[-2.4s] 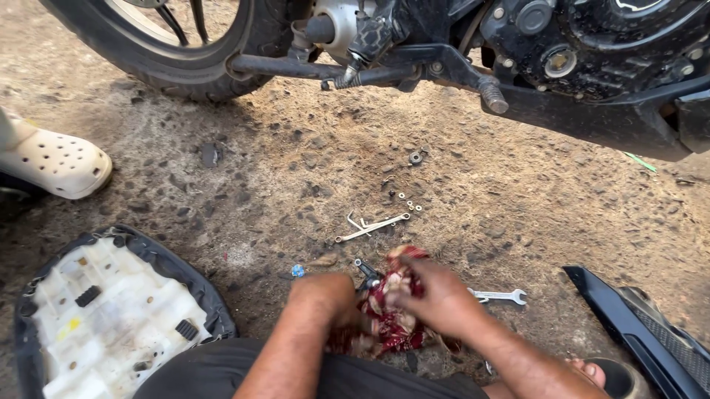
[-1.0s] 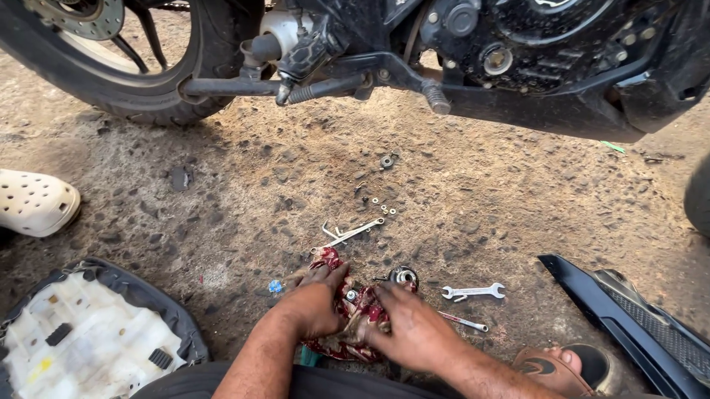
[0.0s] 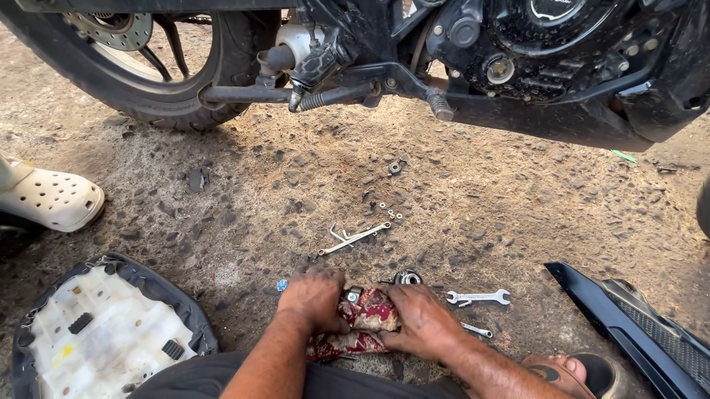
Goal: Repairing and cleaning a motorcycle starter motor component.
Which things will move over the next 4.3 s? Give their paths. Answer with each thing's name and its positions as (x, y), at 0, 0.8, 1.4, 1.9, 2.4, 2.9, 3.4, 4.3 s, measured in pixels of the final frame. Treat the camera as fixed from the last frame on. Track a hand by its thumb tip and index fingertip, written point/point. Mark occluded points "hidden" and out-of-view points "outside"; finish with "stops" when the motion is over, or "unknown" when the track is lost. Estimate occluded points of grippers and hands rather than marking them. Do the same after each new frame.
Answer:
red floral cloth: (361, 319) (380, 275) (392, 248) (404, 322) (450, 249) (421, 294) (402, 311) (387, 313)
left hand: (347, 332)/(337, 278) (357, 275)/(355, 258) (390, 271)/(400, 255) (357, 245)/(354, 225) (353, 227)/(347, 207) (357, 242)/(353, 218) (365, 254)/(359, 219) (369, 264)/(365, 231)
right hand: (384, 340)/(390, 288) (417, 288)/(416, 279) (416, 269)/(407, 240) (369, 283)/(366, 266) (486, 217)/(484, 201) (389, 255)/(384, 243) (387, 273)/(384, 271) (394, 310)/(384, 288)

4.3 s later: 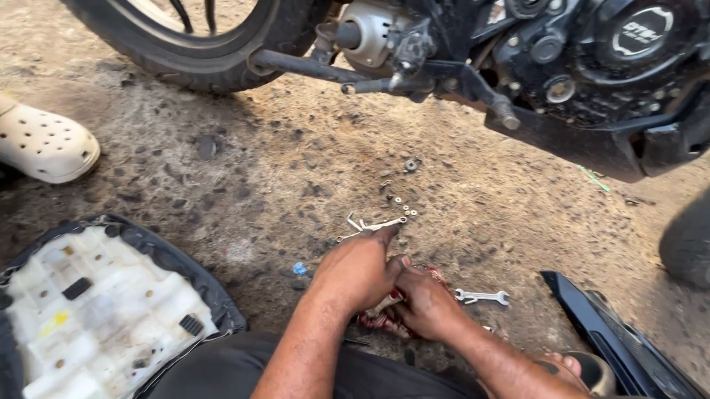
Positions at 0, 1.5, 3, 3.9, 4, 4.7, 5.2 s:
red floral cloth: (388, 310) (425, 271) (374, 263) (400, 244) (405, 247) (387, 253) (397, 265)
starter motor brush end cap with terminal bolt: hidden hidden (401, 195) (380, 187) (387, 188) (398, 211) (410, 221)
black cylindrical starter motor body with shaft: hidden hidden (425, 231) (418, 211) (425, 215) (413, 250) (430, 249)
left hand: (401, 261)/(391, 227) (380, 256)/(375, 227) (365, 227)/(401, 222) (331, 193)/(405, 193) (342, 198)/(404, 193) (352, 193)/(405, 209) (414, 217)/(403, 208)
right hand: (396, 307)/(387, 285) (388, 308)/(405, 278) (451, 239)/(433, 231) (456, 245)/(434, 231) (453, 247)/(438, 232) (445, 254)/(410, 247) (438, 278)/(433, 225)

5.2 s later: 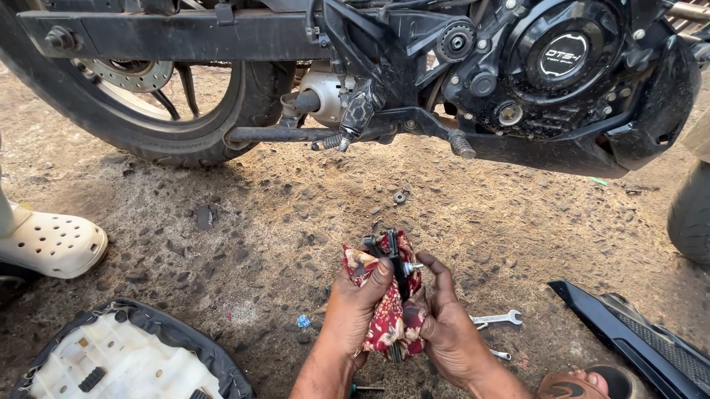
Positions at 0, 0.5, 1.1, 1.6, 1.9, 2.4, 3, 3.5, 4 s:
red floral cloth: (384, 305) (389, 319) (387, 311) (386, 313) (385, 299) (376, 290) (366, 292) (315, 249) (369, 269)
starter motor brush end cap with terminal bolt: (390, 260) (393, 267) (390, 265) (378, 265) (371, 255) (368, 251) (364, 251) (271, 234) (315, 240)
black cylindrical starter motor body with shaft: (401, 293) (406, 297) (403, 293) (398, 294) (397, 294) (399, 290) (398, 294) (412, 325) (400, 342)
left hand: (388, 259)/(386, 247) (387, 266)/(394, 251) (382, 265)/(374, 242) (364, 263)/(373, 256) (357, 252)/(376, 256) (350, 250)/(373, 258) (348, 253)/(351, 249) (234, 248)/(289, 224) (263, 243)/(327, 219)
right hand: (419, 316)/(420, 257) (432, 327)/(415, 245) (437, 322)/(414, 238) (439, 309)/(399, 256) (434, 292)/(418, 280) (395, 315)/(405, 297) (381, 318)/(392, 298) (414, 335)/(416, 325) (389, 353)/(397, 319)

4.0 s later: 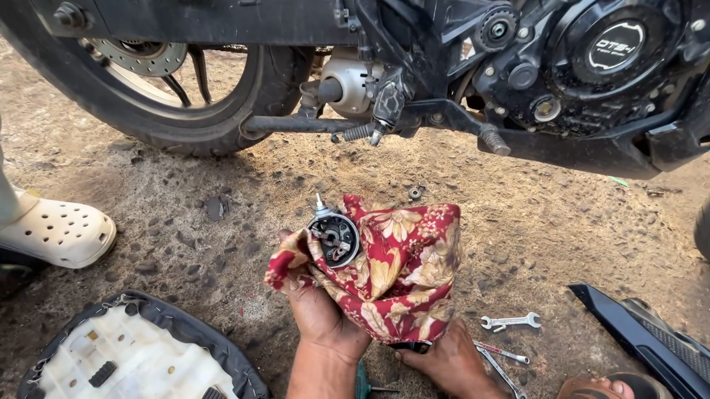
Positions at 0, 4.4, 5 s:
red floral cloth: (388, 272) (465, 345) (449, 365)
starter motor brush end cap with terminal bolt: (332, 238) (449, 315) (462, 320)
left hand: (277, 240)/(345, 216) (402, 313)/(471, 331) (411, 295)/(475, 318)
right hand: (399, 357)/(407, 322) (487, 373)/(476, 320) (470, 383)/(466, 334)

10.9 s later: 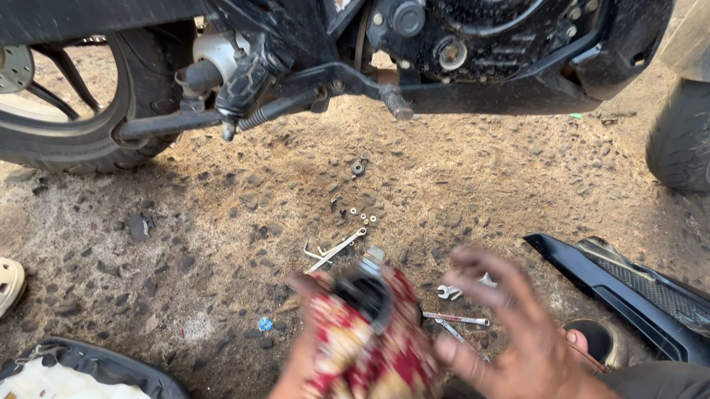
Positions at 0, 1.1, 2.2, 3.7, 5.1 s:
red floral cloth: (366, 349) (260, 315) (328, 314) (288, 352) (421, 244)
starter motor brush end cap with terminal bolt: (364, 294) (219, 249) (313, 257) (300, 321) (262, 362)
left hand: (290, 368)/(365, 335) (155, 255)/(239, 246) (291, 246)/(329, 258) (252, 295)/(245, 314) (293, 263)/(305, 263)
right hand: (444, 347)/(449, 279) (396, 344)/(402, 309) (353, 327)/(356, 287) outside/(339, 377) (458, 247)/(464, 237)

